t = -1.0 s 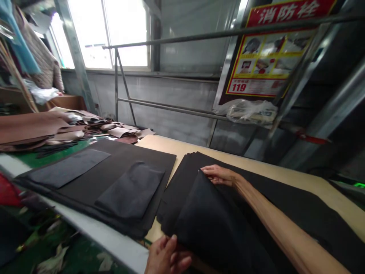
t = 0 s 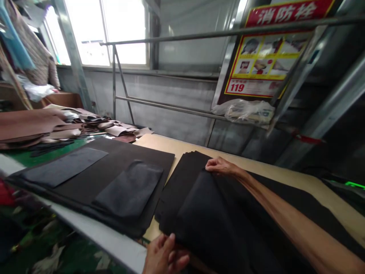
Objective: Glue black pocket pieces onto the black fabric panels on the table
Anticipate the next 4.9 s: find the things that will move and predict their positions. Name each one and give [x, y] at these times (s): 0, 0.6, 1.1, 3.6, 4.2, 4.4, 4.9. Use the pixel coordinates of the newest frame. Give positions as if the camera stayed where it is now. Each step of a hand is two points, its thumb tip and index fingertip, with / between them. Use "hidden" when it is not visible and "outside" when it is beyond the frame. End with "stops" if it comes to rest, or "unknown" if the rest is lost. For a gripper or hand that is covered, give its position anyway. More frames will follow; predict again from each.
black fabric pocket piece: [214, 225] [212, 217] [208, 216] [193, 210] [196, 213] [198, 213] [203, 211]
black fabric pocket piece: hidden [282, 233] [282, 233] [282, 233] [276, 243] [286, 246] [326, 259]
left hand: [181, 232]/[175, 236] [179, 227]/[177, 236] [180, 228]/[175, 240] [188, 181]/[188, 181] [194, 184]/[192, 178] stops
right hand: [206, 170]/[208, 171] [193, 170]/[194, 172] [191, 171]/[192, 174] [192, 183]/[192, 171] [267, 199]/[270, 204] unknown

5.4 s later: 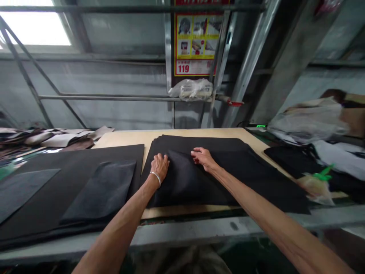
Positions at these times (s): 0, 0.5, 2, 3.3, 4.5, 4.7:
right hand: [191, 152]/[193, 150] [191, 154]/[188, 144] [196, 161]/[194, 157] [202, 195]/[197, 191] [203, 198]/[200, 186] [201, 195]/[199, 184]

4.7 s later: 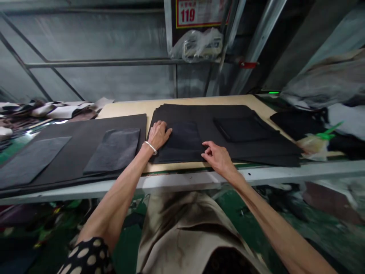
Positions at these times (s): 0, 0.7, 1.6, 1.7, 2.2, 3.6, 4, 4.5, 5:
black fabric pocket piece: [180, 140] [181, 140] [173, 144] stops
black fabric pocket piece: [241, 129] [241, 129] [241, 129] [241, 129] [241, 129] [241, 129] [241, 129] [246, 128] [238, 111]
left hand: [171, 130]/[167, 128] [184, 150]/[184, 139] [174, 140]/[179, 134] [175, 135]/[179, 131] [179, 132]/[176, 124] [177, 131]/[174, 125] [177, 128]/[174, 127] [189, 123]/[188, 121] [237, 120]/[248, 133]
right hand: [203, 154]/[201, 145] [203, 155]/[204, 143] [179, 145]/[183, 135] [178, 146]/[183, 135] [180, 147]/[184, 135] [179, 127]/[190, 121] [208, 127]/[211, 120] [228, 124]/[230, 124] [257, 69]/[252, 73]

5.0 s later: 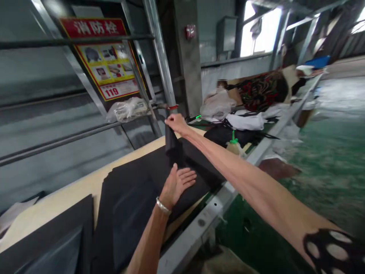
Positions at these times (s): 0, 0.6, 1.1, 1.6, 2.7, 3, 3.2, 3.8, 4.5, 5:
black fabric pocket piece: [178, 148] [198, 161] [199, 161] [202, 163] stops
left hand: [176, 162]/[190, 169] [188, 170]/[191, 174] [198, 173]/[198, 178] [199, 177]/[197, 180] stops
right hand: [168, 122]/[168, 124] [212, 160]/[217, 162] [225, 156]/[226, 159] [228, 162]/[228, 165] [230, 163]/[230, 165] [229, 162]/[229, 164] [229, 162]/[229, 164] [229, 162]/[230, 161] [203, 175]/[200, 165] [201, 177]/[201, 165]

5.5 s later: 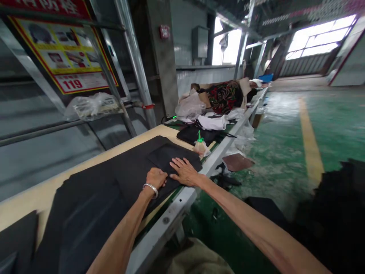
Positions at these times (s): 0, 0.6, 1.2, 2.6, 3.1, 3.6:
left hand: [165, 174]/[166, 179] [180, 161]/[180, 158] [176, 152]/[171, 147] [153, 162]/[154, 158] [153, 162]/[154, 158] [152, 160]/[150, 156]
right hand: [170, 175]/[170, 164] [173, 176]/[169, 166] [171, 176]/[170, 164] [158, 155]/[156, 152] [170, 145]/[173, 145] [174, 141]/[174, 142]

